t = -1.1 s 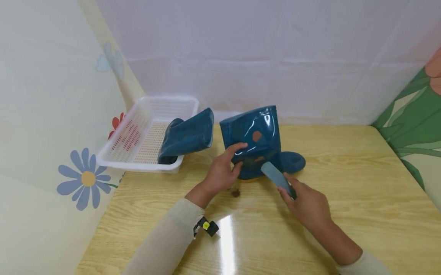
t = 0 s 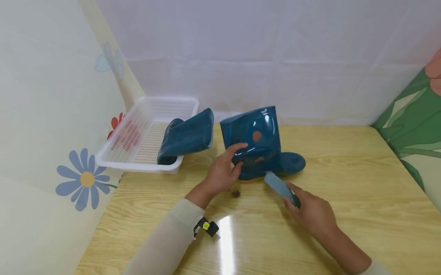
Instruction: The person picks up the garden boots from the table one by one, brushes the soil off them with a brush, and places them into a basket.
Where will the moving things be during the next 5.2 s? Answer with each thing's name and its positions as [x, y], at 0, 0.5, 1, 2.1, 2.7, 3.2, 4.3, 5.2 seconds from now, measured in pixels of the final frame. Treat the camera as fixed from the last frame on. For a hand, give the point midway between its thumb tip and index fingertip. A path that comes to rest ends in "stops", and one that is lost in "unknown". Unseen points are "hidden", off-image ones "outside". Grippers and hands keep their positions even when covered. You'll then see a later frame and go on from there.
light blue scrub brush: [283, 189] [285, 182] [282, 193] [276, 174] [278, 175] stops
right hand: [278, 192] [280, 186] [278, 194] [272, 178] [273, 179] stops

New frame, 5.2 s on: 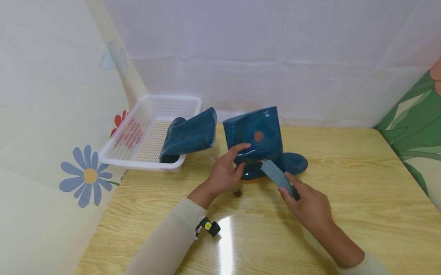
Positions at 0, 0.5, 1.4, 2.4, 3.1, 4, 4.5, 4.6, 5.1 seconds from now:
light blue scrub brush: [280, 179] [277, 176] [279, 182] [280, 160] [276, 155] [279, 153] [280, 153] [282, 152] [277, 155]
right hand: [275, 182] [271, 180] [274, 185] [277, 165] [271, 159] [275, 158] [276, 157] [277, 156] [274, 158]

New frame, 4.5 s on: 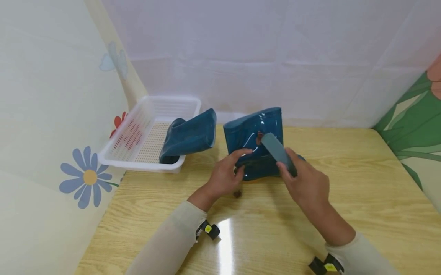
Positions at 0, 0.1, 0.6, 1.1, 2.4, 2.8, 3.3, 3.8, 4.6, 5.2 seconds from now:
light blue scrub brush: [279, 154] [281, 153] [277, 155] [271, 159] [282, 151] [276, 153] [282, 152] [277, 155] [275, 152] [283, 159]
right hand: [275, 157] [276, 156] [273, 158] [268, 162] [278, 155] [272, 155] [279, 156] [274, 158] [272, 154] [279, 162]

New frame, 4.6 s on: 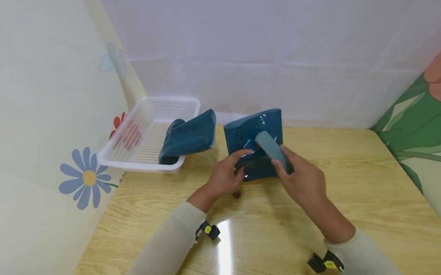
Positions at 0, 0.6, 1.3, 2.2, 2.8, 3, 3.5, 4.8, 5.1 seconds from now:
light blue scrub brush: [274, 152] [283, 160] [276, 153] [285, 154] [281, 159] [283, 161] [276, 157] [279, 160] [279, 163]
left hand: [240, 160] [240, 160] [240, 163] [240, 152] stops
right hand: [271, 154] [279, 163] [272, 156] [281, 159] [277, 164] [279, 165] [273, 161] [275, 165] [277, 168]

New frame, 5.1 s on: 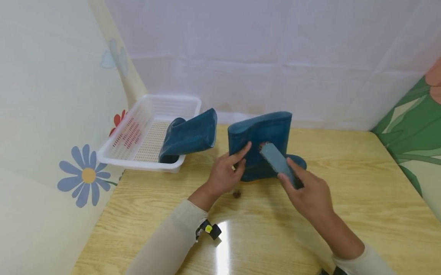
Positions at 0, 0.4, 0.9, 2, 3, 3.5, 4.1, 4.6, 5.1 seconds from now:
light blue scrub brush: [280, 163] [287, 154] [279, 162] [279, 161] [281, 158] [278, 169] [278, 157] [284, 163] [274, 163]
right hand: [278, 169] [284, 158] [275, 167] [276, 165] [278, 161] [274, 173] [275, 163] [278, 165] [270, 166]

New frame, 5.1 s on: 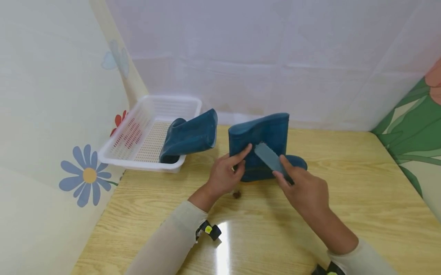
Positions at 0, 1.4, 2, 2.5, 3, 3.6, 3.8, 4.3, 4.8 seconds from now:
teal rubber garden boot: [263, 150] [264, 150] [262, 150] [264, 150] [263, 150] [263, 149] [262, 150] [255, 151] [246, 147]
light blue scrub brush: [274, 163] [289, 157] [278, 162] [282, 152] [280, 169] [291, 186] [294, 193] [291, 199] [288, 201]
left hand: [240, 154] [240, 154] [239, 154] [240, 154] [239, 153] [240, 155] [239, 152] [236, 148] [234, 144]
right hand: [270, 166] [284, 161] [274, 166] [278, 157] [276, 173] [287, 188] [289, 194] [287, 200] [283, 203]

